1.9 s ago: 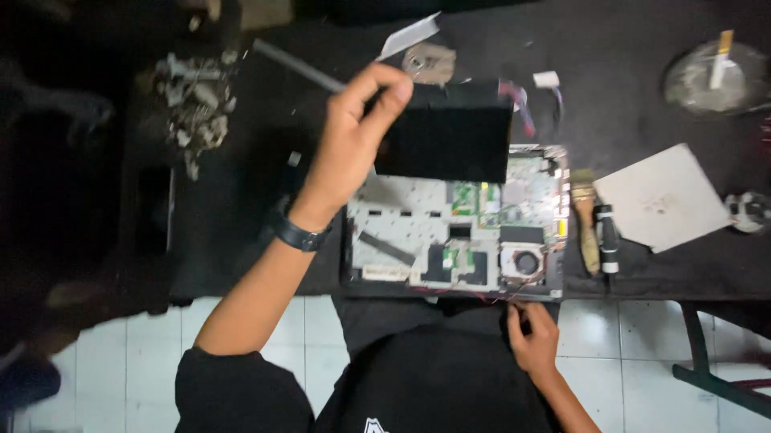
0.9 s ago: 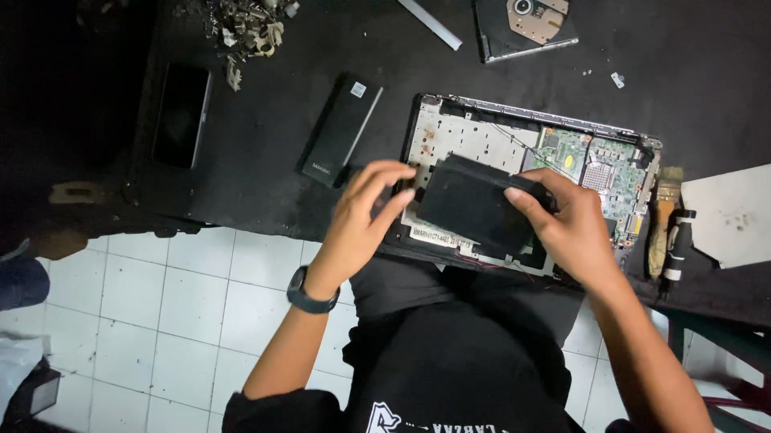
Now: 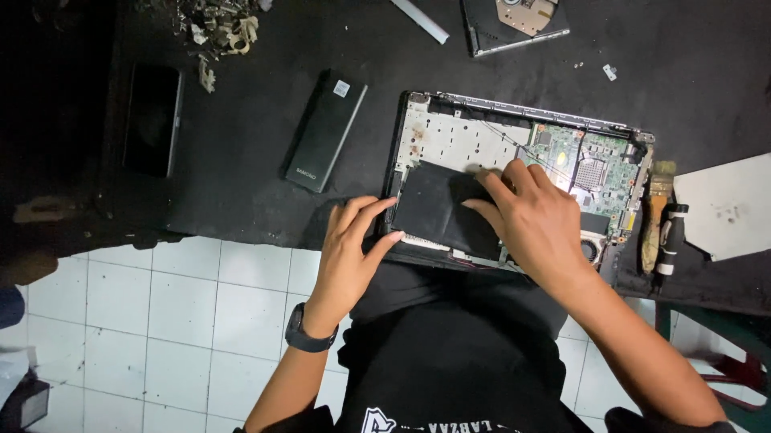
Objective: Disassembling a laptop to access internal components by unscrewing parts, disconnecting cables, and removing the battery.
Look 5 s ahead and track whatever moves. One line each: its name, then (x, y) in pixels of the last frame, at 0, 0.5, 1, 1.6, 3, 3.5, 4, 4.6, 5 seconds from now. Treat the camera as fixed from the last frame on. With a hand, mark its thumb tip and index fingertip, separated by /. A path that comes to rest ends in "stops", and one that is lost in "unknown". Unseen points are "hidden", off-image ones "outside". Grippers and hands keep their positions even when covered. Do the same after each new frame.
left hand: (401, 234)/(396, 200) (401, 233)/(396, 200) (402, 231)/(398, 199) (414, 227)/(401, 197) stops
right hand: (471, 206)/(487, 182) (476, 188)/(477, 179) (477, 189)/(484, 163) (498, 172)/(502, 172) (467, 190)/(468, 173) (473, 173)/(481, 170) (473, 197)/(478, 180) (474, 199)/(478, 181) (470, 206)/(480, 183)

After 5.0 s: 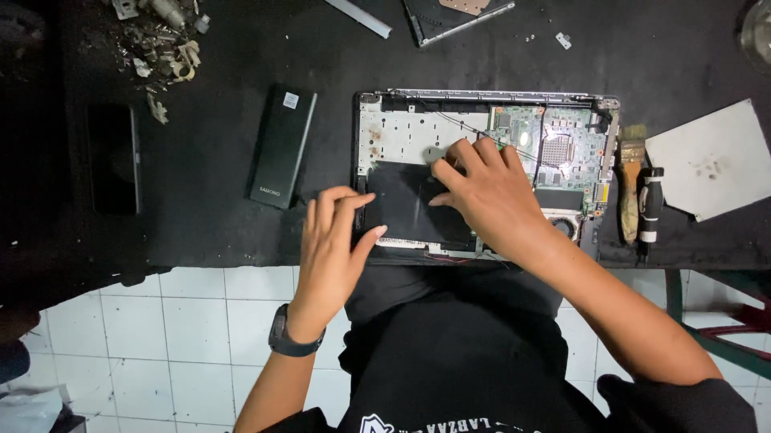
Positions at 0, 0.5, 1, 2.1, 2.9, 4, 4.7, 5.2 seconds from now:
left hand: (382, 228)/(373, 198) (444, 261)/(435, 196) (441, 234)/(443, 185) (428, 203)/(437, 172) (437, 206)/(438, 176) (442, 208)/(442, 180) stops
right hand: (440, 198)/(446, 174) (551, 143)/(545, 151) (507, 190)/(516, 186) (503, 180)/(505, 182) stops

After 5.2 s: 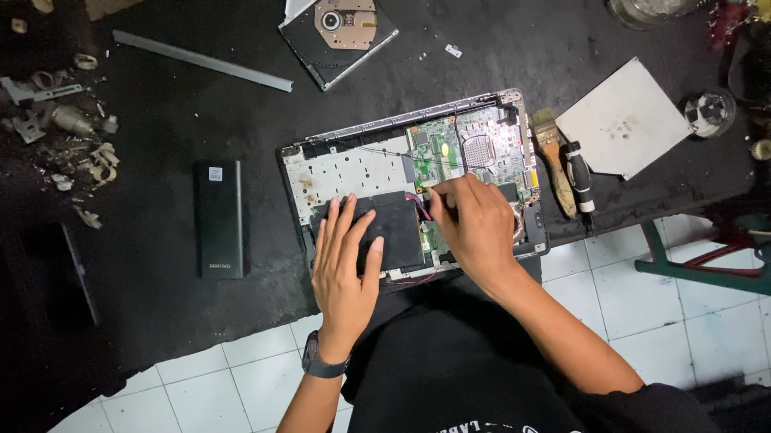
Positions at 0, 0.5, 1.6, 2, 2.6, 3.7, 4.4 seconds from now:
left hand: (380, 240)/(376, 215) (381, 240)/(377, 214) (416, 201)/(420, 189) (419, 193)/(418, 188) (419, 190)/(415, 189) (412, 191)/(413, 184) (418, 62)/(418, 56)
right hand: (437, 195)/(439, 195) (435, 193)/(437, 193) (455, 187)/(445, 181) (453, 189)/(451, 187) (454, 184)/(449, 190) (499, 178)/(490, 167) (592, 195)/(601, 165)

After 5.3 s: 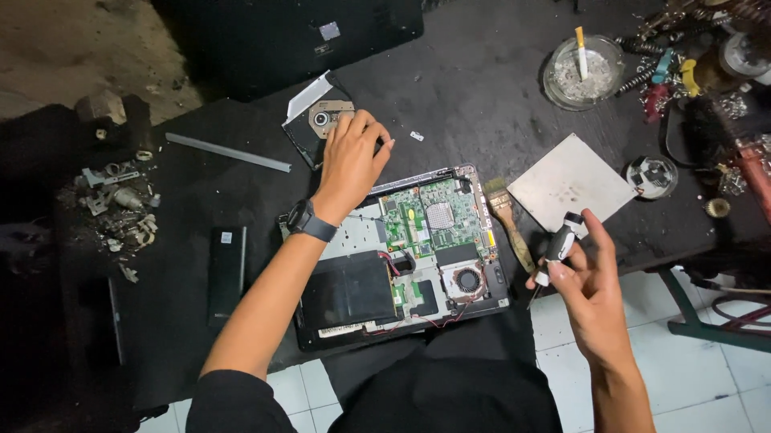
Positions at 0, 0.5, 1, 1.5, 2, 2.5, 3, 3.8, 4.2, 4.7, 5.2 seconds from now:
black and white screwdriver: (558, 250) (582, 274) (511, 358) (497, 364) (529, 347) (568, 255) (531, 254) (515, 261) (516, 262) (515, 267) (523, 262)
left hand: (388, 142)/(384, 145) (401, 263)/(417, 268) (413, 327)/(424, 330) (408, 334)/(420, 333) (418, 327)/(439, 317) (501, 331)/(502, 277) stops
right hand: (553, 265)/(584, 211) (549, 287)/(640, 251) (465, 368)/(591, 369) (458, 369)/(574, 374) (468, 350)/(611, 346) (540, 260)/(605, 248) (511, 258)/(565, 244) (502, 265)/(540, 253) (501, 266)/(545, 258) (497, 266)/(538, 261) (506, 268)/(553, 255)

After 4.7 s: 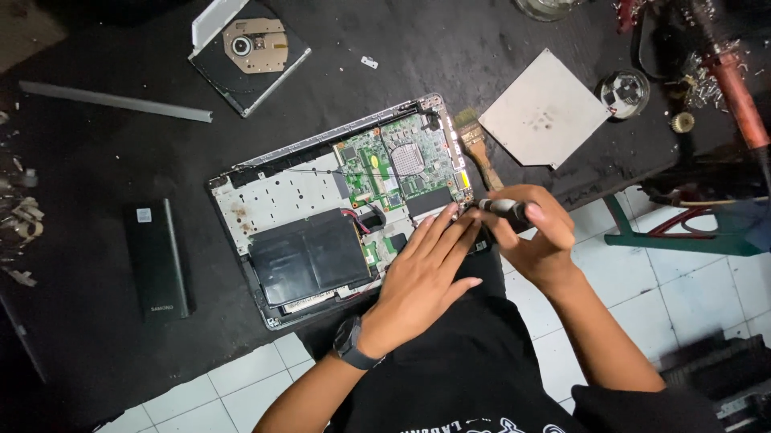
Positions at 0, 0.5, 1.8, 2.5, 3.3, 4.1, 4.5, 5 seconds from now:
black and white screwdriver: (502, 210) (509, 204) (503, 205) (507, 207) (503, 208) (464, 332) (440, 350) (451, 341)
left hand: (480, 279)/(479, 224) (481, 277)/(478, 225) (479, 287)/(485, 267) (351, 75)/(337, 70) (345, 67)/(336, 71) (346, 313)/(368, 314) (341, 313)/(367, 300) (343, 305)/(371, 291)
right hand: (477, 210)/(530, 201) (485, 211)/(543, 192) (496, 222)/(529, 208) (498, 217)/(539, 196) (500, 220)/(532, 211) (533, 361)/(404, 356) (523, 365)/(381, 335) (517, 370)/(390, 332)

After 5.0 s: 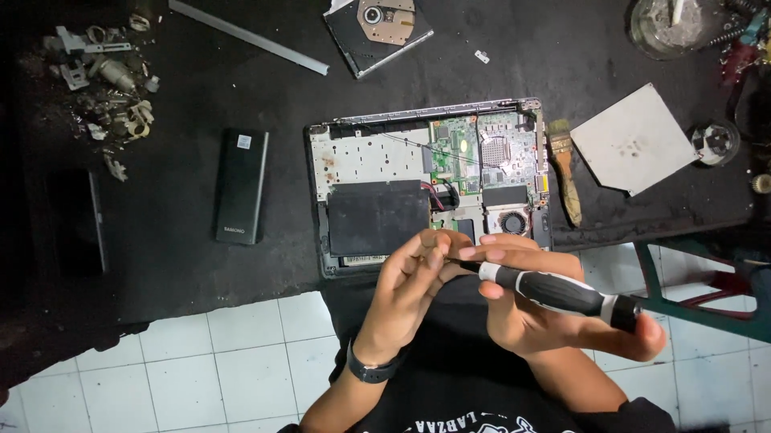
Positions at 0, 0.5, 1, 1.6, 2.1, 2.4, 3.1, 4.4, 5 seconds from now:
black and white screwdriver: (554, 291) (554, 288) (547, 261) (439, 247) (405, 257) (402, 271) (401, 275) (406, 283) (400, 282)
tiny screw: (448, 259) (452, 254) (448, 242) hidden hidden hidden hidden hidden hidden
left hand: (437, 249)/(460, 246) (442, 245)/(451, 248) (439, 236)/(447, 234) (374, 258)/(374, 212) (374, 261)/(366, 213) (374, 261)/(366, 213) (377, 265)/(377, 216) stops
right hand: (623, 324)/(487, 277) (469, 273)/(489, 253) (477, 250)/(584, 239) (425, 261)/(460, 241) (401, 270)/(413, 254) (385, 274)/(391, 270) (394, 282)/(390, 277) (402, 296)/(401, 276) (393, 296)/(385, 272)

